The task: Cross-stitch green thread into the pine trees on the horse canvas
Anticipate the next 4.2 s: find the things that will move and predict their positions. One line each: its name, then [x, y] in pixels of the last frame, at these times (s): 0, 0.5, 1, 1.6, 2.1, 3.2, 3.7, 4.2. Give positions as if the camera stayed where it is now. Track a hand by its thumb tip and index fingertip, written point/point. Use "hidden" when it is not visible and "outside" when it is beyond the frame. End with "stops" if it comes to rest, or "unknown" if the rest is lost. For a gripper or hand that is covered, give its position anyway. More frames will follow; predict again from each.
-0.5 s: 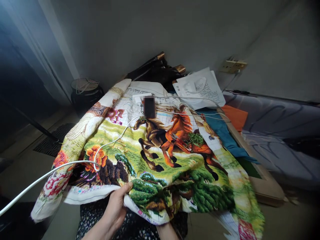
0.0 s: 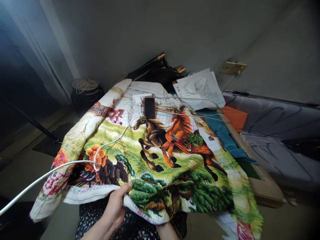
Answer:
needle with green thread: hidden hidden [136, 175] [138, 179] [137, 180] [136, 179] [137, 192] [155, 198]

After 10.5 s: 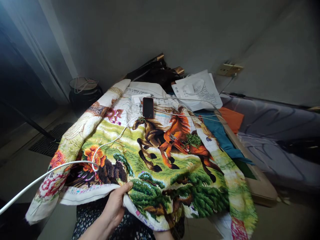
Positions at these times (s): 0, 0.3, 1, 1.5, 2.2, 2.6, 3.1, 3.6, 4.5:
needle with green thread: hidden hidden [149, 169] [139, 179] [138, 180] stops
right hand: [143, 185]/[134, 179] [130, 223]/[127, 209] [156, 158]/[155, 165] [143, 181]/[140, 185] [141, 182]/[135, 186] [142, 182]/[136, 187] [141, 183]/[135, 187] [141, 181]/[135, 184] [140, 180]/[135, 183]

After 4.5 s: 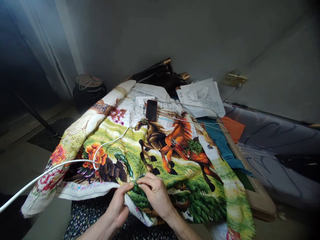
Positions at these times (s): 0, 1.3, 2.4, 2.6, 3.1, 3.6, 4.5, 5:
needle with green thread: [136, 181] [136, 182] [136, 181] [131, 177] [212, 134] [139, 180] [136, 182] [136, 182]
right hand: [140, 182]/[134, 184] [141, 182]/[134, 184] [142, 182]/[134, 184] [138, 183]/[131, 183] [213, 131]/[211, 136] [143, 180]/[138, 184] [141, 183]/[134, 186] [140, 181]/[135, 185]

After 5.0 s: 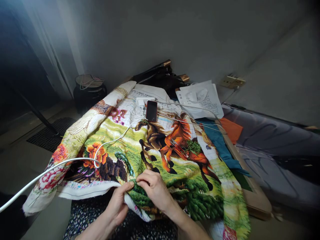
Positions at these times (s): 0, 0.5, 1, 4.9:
needle with green thread: [136, 181] [143, 177] [146, 175] hidden
right hand: [140, 180]/[135, 184] [153, 178]/[150, 187] [151, 175]/[148, 180] unknown

